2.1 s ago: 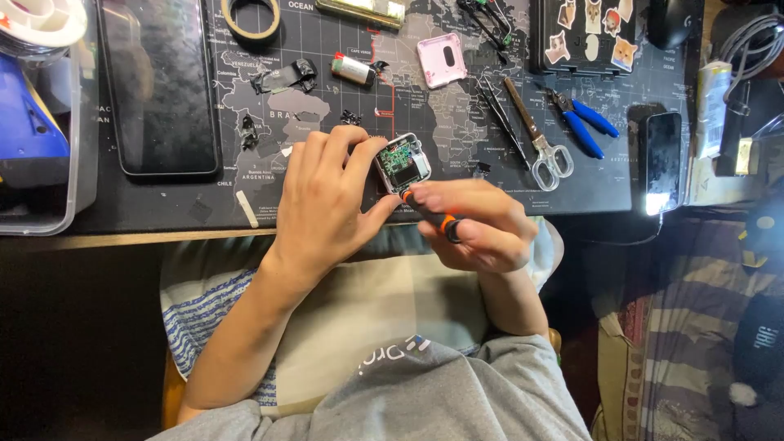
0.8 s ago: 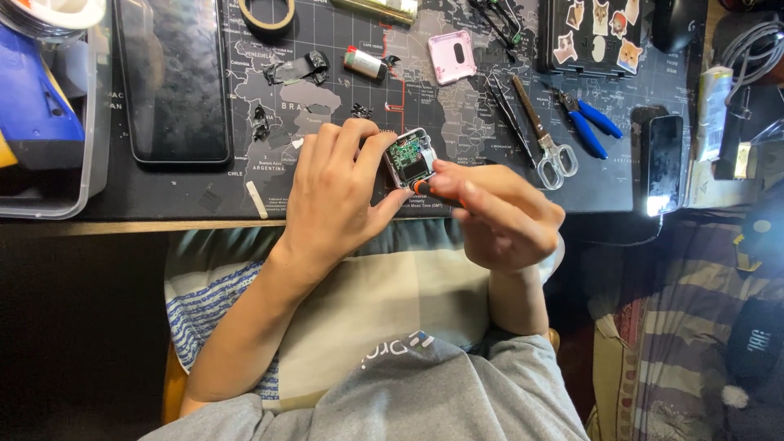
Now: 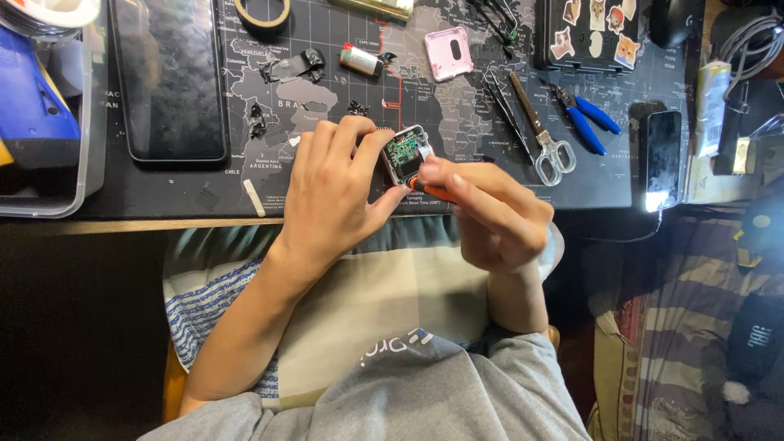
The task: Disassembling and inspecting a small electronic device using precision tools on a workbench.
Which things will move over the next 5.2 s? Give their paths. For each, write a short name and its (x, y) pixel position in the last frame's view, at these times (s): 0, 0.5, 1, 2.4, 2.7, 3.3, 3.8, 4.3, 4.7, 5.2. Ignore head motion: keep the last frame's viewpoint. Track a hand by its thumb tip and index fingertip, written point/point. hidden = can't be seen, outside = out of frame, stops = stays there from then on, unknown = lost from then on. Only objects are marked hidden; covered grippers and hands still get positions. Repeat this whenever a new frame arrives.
small white device with exposed green circuit board: (408, 156) (407, 156) (408, 156) (409, 155) (408, 154) (406, 156) (408, 154) (408, 158) (393, 146) (405, 145)
orange and black precision screwdriver: (432, 190) (431, 186) (427, 188) (441, 179) (441, 185) (439, 186) (440, 189) (479, 187) (494, 76) (496, 74)
left hand: (397, 186)/(388, 134) (398, 185)/(389, 135) (398, 185)/(389, 135) (397, 185)/(389, 133) (397, 185)/(389, 133) (395, 185)/(388, 134) (397, 184)/(389, 134) (396, 190)/(388, 137) (391, 182)/(369, 123) (399, 184)/(385, 127)
right hand: (451, 200)/(439, 188) (449, 198)/(435, 187) (433, 203)/(434, 204) (437, 197)/(452, 158) (427, 196)/(449, 167) (438, 192)/(443, 157) (428, 198)/(446, 176) (467, 192)/(498, 173) (493, 74)/(517, 102) (497, 71)/(520, 89)

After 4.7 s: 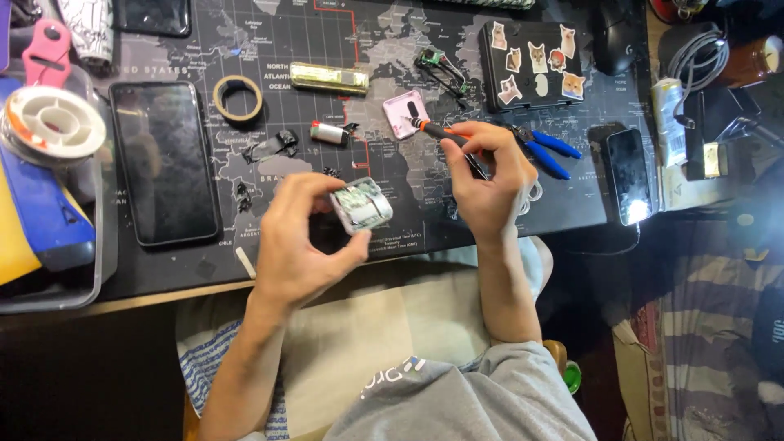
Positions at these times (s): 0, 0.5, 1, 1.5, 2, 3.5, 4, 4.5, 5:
orange and black precision screwdriver: (443, 134) (446, 131) (441, 158) (425, 191) (349, 257) (426, 211) stops
left hand: (367, 234)/(341, 186) (376, 232)/(356, 186) (364, 210)/(357, 197) (287, 177)/(301, 171) (221, 189)/(238, 185) (356, 226)/(359, 219) (352, 220)/(355, 224) (353, 215)/(354, 220) (359, 217)/(359, 215)
right hand: (443, 132)/(467, 153) (447, 128)/(468, 142) (441, 157)/(468, 166) (420, 196)/(452, 183) (364, 269)/(370, 268) (440, 214)/(471, 193) (439, 214)/(470, 185) (434, 218)/(476, 170) (428, 219)/(480, 164)

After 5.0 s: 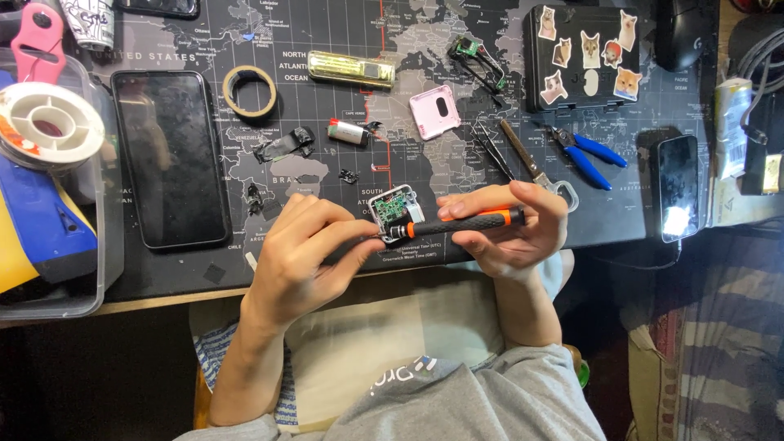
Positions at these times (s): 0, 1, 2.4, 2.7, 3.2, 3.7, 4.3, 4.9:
small white device with exposed green circuit board: (396, 212) (403, 212) (405, 206) (406, 204) (410, 201) (412, 202) (420, 215) (420, 220)
orange and black precision screwdriver: (452, 224) (491, 217) (504, 212) (503, 212) (503, 213) (493, 225) (489, 226) (488, 215)
left hand: (376, 230)/(376, 230) (414, 256)/(385, 198) (365, 222)/(412, 210) (376, 221)/(412, 208) (388, 223)/(414, 213) (386, 227)/(411, 210) (396, 240)/(400, 174) (422, 243)/(405, 195)
right hand: (451, 237)/(516, 183) (496, 236)/(551, 224) (516, 231)/(573, 211) (515, 232)/(571, 214) (509, 232)/(569, 214) (492, 242)/(556, 229) (489, 245)/(543, 231) (486, 232)/(537, 218)

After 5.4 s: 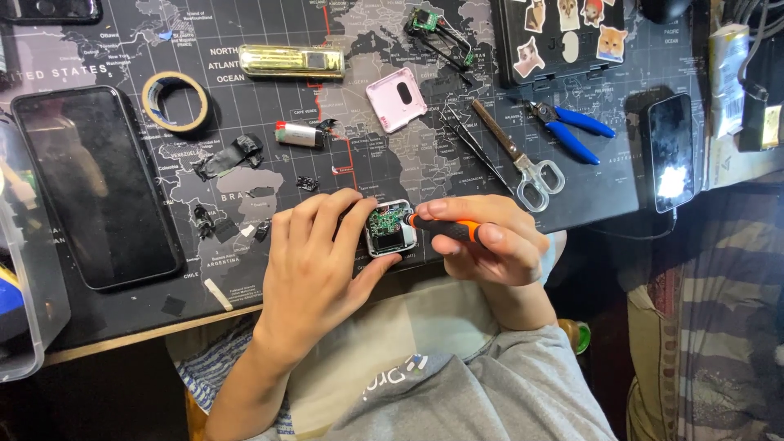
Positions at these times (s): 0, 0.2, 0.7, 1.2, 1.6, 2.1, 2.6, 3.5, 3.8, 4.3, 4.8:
orange and black precision screwdriver: (446, 227) (443, 228) (440, 240) (431, 256) (430, 257) (431, 251) (436, 247) (430, 217) (429, 228) (423, 237) (421, 238)
right hand: (446, 244)/(486, 231) (442, 246)/(482, 232) (473, 253)/(473, 239) (448, 268)/(442, 241) (423, 270)/(434, 236) (416, 255)/(429, 224) (420, 258)/(441, 220) (454, 223)/(442, 185) (448, 261)/(428, 206) (458, 271)/(431, 243) (457, 277)/(426, 240)

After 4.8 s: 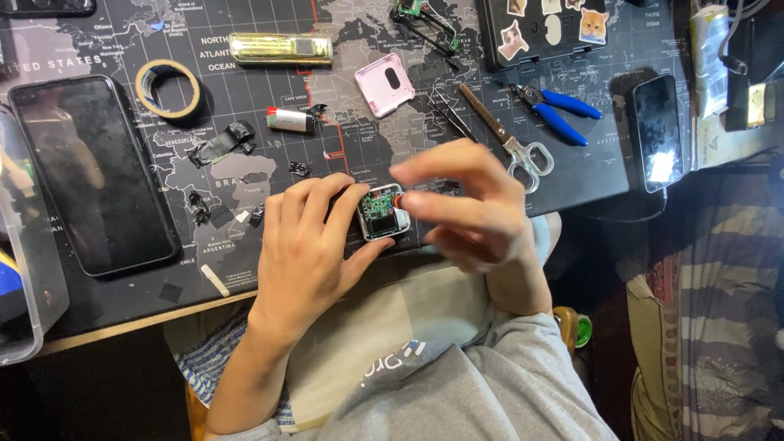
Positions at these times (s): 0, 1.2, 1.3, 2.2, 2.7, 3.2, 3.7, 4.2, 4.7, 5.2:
small white device with exposed green circuit board: (383, 212) (381, 213) (381, 215) (375, 215) (373, 214) (364, 207) (339, 188) (266, 135) (219, 107) (205, 97)
orange and black precision screwdriver: (403, 201) (406, 203) (409, 204) (564, 175) (550, 127) (566, 123) stops
smartphone with photo lock screen: (657, 132) (657, 132) (657, 132) (657, 132) (657, 132) (649, 142) (695, 250) (708, 246) (718, 247) (716, 239)
left hand: (388, 236)/(361, 189) (386, 238)/(360, 190) (387, 238)/(359, 190) (383, 239)/(354, 193) (376, 239)/(352, 195) (366, 228)/(347, 187) (343, 208)/(324, 165) (283, 155)/(248, 120) (228, 132)/(226, 84) (204, 121)/(211, 105)
right hand: (439, 239)/(409, 204) (408, 243)/(410, 201) (430, 218)/(409, 191) (552, 172)/(587, 173) (510, 133)/(542, 112) (618, 191)/(704, 124) (640, 247)/(745, 288) (648, 245)/(763, 285) (659, 246)/(769, 283) (656, 236)/(767, 273)

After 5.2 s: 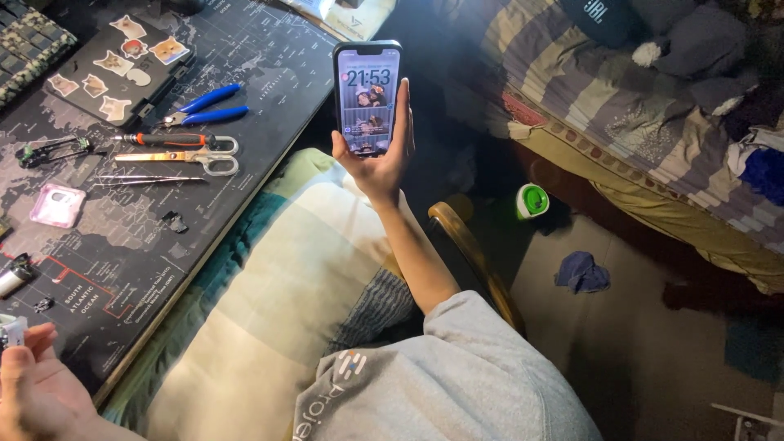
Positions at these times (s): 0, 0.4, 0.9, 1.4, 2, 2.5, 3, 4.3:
small white device with exposed green circuit board: (10, 333) (7, 336) (5, 342) (8, 343) outside outside outside (78, 351)
smartphone with photo lock screen: (369, 99) (366, 98) (367, 98) (367, 100) (364, 99) (361, 98) (359, 101) (309, 75)
left hand: (19, 349)/(27, 333) (5, 357)/(25, 354) (13, 359)/(36, 360) (21, 356)/(5, 338) (6, 366)/(33, 381) (19, 384)/(29, 402) (31, 368)/outside (121, 342)/(49, 328)
right hand: (336, 134)/(404, 89) (334, 133)/(401, 88) (335, 132)/(401, 88) (335, 134)/(402, 89) (333, 133)/(399, 87) (331, 133)/(395, 85) (328, 136)/(392, 88) (312, 110)/(325, 51)

